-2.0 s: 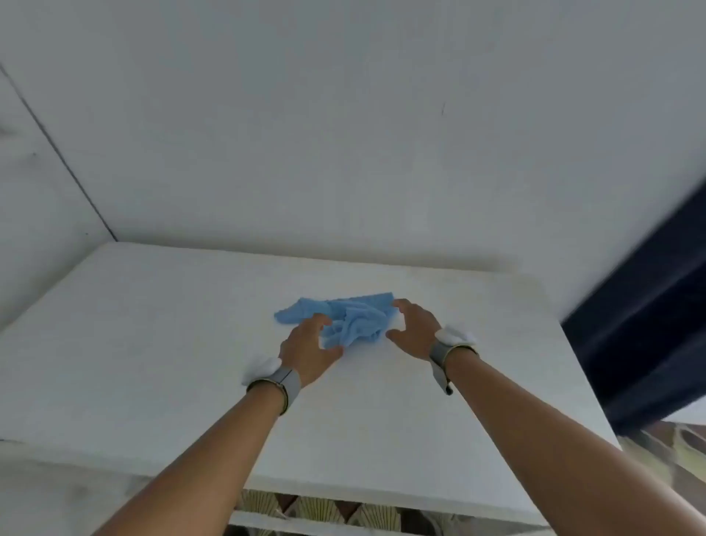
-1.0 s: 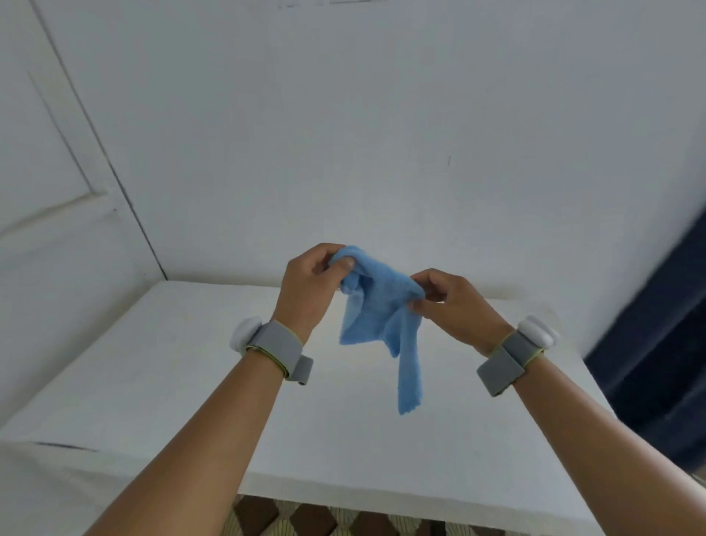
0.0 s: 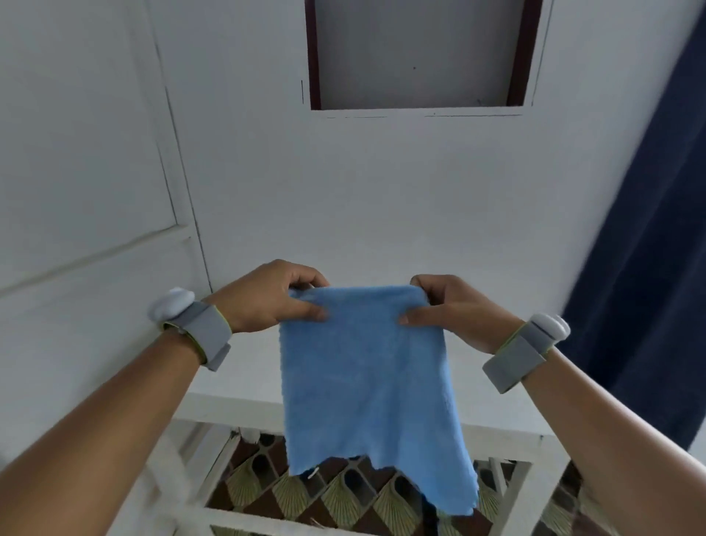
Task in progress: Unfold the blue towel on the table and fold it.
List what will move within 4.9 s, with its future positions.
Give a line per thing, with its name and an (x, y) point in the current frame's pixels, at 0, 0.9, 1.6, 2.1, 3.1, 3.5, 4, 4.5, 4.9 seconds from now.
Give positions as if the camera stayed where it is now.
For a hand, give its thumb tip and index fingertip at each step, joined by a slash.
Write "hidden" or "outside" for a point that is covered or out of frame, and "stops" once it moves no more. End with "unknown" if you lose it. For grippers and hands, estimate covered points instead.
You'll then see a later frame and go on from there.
blue towel: (371, 387) (368, 391) outside (157, 508) (197, 481) (150, 484) (158, 465) (164, 463) (154, 514)
left hand: (329, 314)/(329, 303) (229, 311)/(226, 302) (145, 380)/(149, 373) outside (51, 496)/(55, 422) outside/(6, 428) outside/(16, 441) outside (75, 444)/(70, 459)
right hand: (400, 322)/(416, 313) (456, 269)/(447, 285) (162, 465)/(164, 425) (187, 358)/(202, 377) (286, 399)/(286, 356) (277, 387)/(278, 369) (277, 415)/(272, 365) (291, 377)/(298, 384) (223, 388)/(214, 395)

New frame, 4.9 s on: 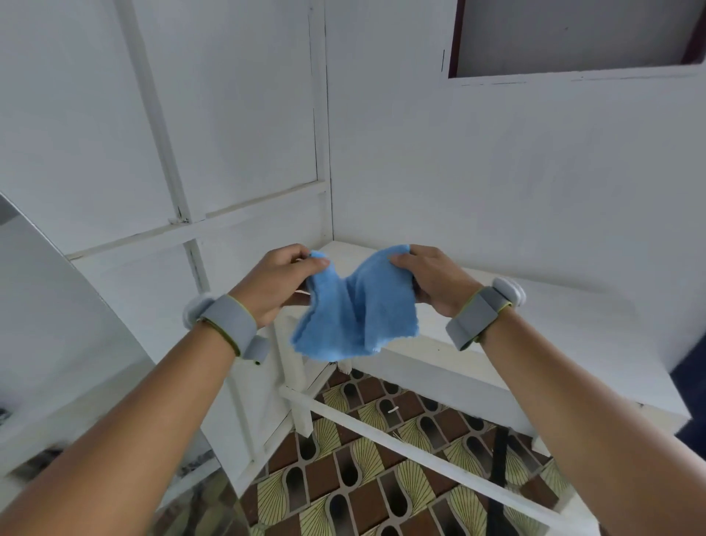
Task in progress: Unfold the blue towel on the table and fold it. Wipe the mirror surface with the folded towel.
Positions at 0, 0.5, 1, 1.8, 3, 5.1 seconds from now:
blue towel: (357, 309) (356, 311) (287, 318) (136, 339) outside outside
left hand: (325, 263)/(323, 269) (318, 250)/(339, 258) (270, 275)/(272, 291) (39, 299)/(71, 301) outside outside
right hand: (394, 258)/(385, 264) (368, 289)/(357, 284) (329, 305)/(324, 291) (147, 301)/(141, 301) outside outside

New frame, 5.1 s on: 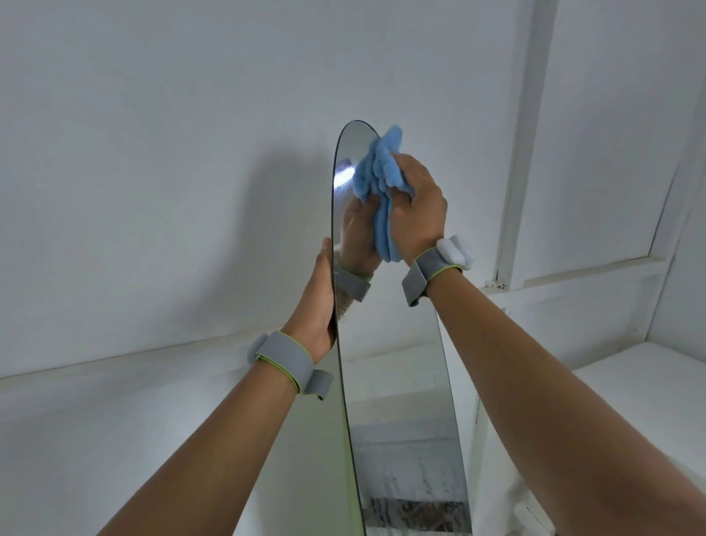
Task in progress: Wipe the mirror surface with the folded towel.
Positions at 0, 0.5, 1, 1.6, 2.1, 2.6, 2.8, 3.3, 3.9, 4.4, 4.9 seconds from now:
blue towel: (386, 182) (331, 216) (399, 201) (364, 161) (399, 241) (366, 237) (399, 238) (371, 268) (360, 267) (357, 317) (403, 248)
right hand: (390, 181)/(379, 162) (340, 232)/(319, 204) (402, 180)/(395, 168) (366, 160)/(355, 131) (396, 235)/(397, 218) (370, 255)/(359, 222) (397, 238)/(403, 212) (367, 286)/(362, 249) (365, 294)/(348, 258) (364, 345)/(343, 321) (391, 240)/(389, 206)

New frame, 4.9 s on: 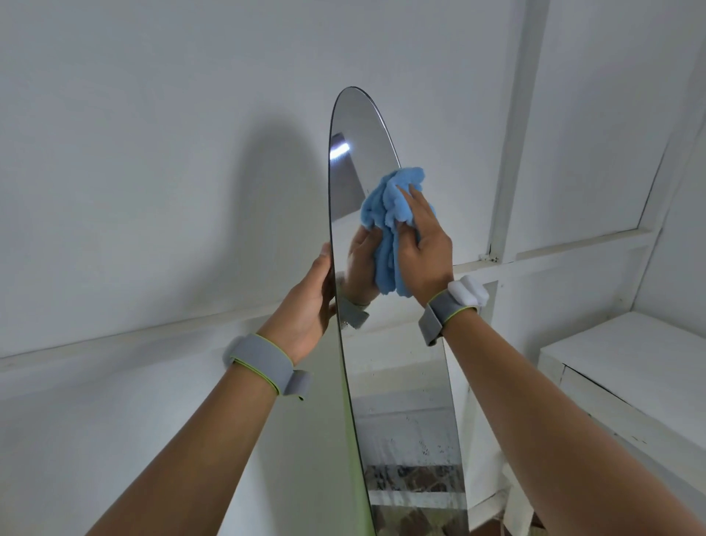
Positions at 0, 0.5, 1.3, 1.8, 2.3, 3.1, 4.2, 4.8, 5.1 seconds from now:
blue towel: (399, 218) (385, 184) (348, 251) (379, 293) (423, 299) (361, 325) (350, 206) (361, 134) (407, 253)
left hand: (331, 248)/(354, 249) (327, 244)/(358, 246) (331, 259)/(360, 251) (332, 271)/(355, 263) (329, 271)/(359, 267) (334, 265)/(370, 279) (330, 269)/(353, 252) (334, 268)/(350, 260) (320, 270)/(337, 264)
right hand: (388, 210)/(385, 176) (389, 172)/(385, 157) (347, 278)/(334, 241) (380, 313)/(375, 277) (430, 282)/(431, 267) (377, 347)/(359, 332) (354, 232)/(337, 201) (372, 135)/(357, 106) (412, 246)/(412, 225)

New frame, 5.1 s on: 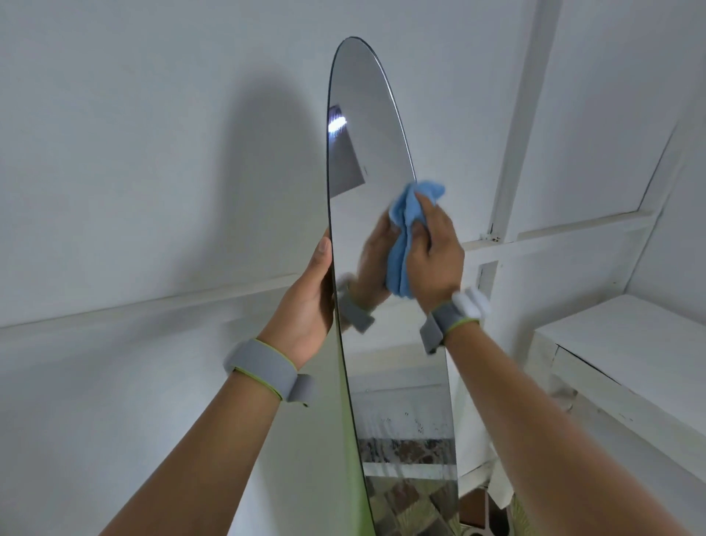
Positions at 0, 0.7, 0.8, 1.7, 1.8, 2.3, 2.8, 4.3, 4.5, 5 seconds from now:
blue towel: (411, 229) (362, 334) (384, 316) (372, 352) (357, 362) (399, 332) (436, 329) (390, 415) (373, 433) (441, 374)
left hand: (320, 244)/(337, 239) (326, 244)/(364, 248) (343, 243)/(375, 242) (334, 240)/(360, 244) (326, 244)/(356, 245) (330, 242)/(366, 240) (440, 344)/(462, 320) (374, 331)/(382, 324) (336, 298)/(357, 291) (355, 296)/(357, 292)
right hand: (418, 221)/(418, 198) (369, 360)/(351, 338) (390, 338)/(379, 313) (371, 376)/(362, 348) (358, 390)/(348, 363) (399, 331)/(399, 308) (435, 316)/(445, 297) (396, 417)/(392, 394) (379, 442)/(370, 419) (449, 360)/(449, 339)

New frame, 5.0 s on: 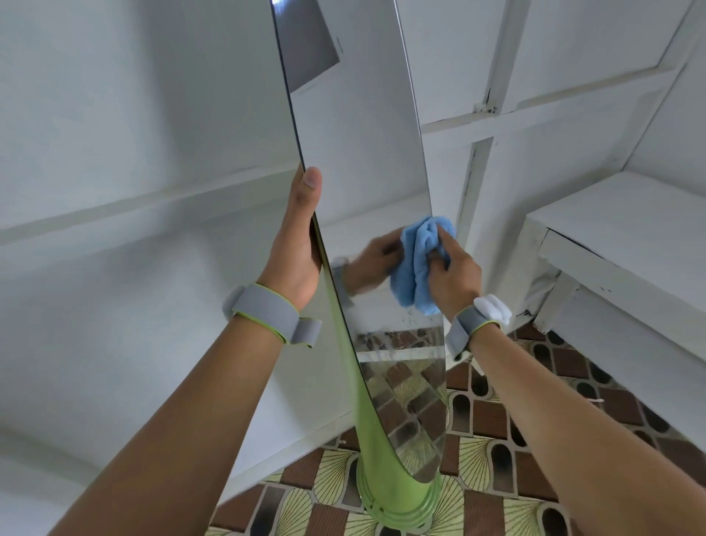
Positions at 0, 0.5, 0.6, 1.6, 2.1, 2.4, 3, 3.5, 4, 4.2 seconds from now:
blue towel: (428, 260) (366, 308) (386, 284) (347, 123) (398, 189) (371, 27) (394, 292) (371, 320) (351, 300) (385, 354)
left hand: (323, 173)/(330, 176) (303, 175)/(314, 169) (330, 191)/(339, 186) (329, 137)/(356, 146) (324, 143)/(369, 136) (326, 66)/(338, 40) (306, 179)/(333, 176) (314, 208)/(341, 210) (312, 218)/(336, 213) (322, 221)/(330, 209)
right hand: (436, 245)/(437, 224) (368, 330)/(363, 306) (392, 291)/(388, 265) (363, 136)/(351, 100) (406, 173)/(400, 151) (378, 8)/outside (401, 293)/(395, 271) (373, 315)/(370, 299) (354, 306)/(349, 284) (391, 349)/(391, 333)

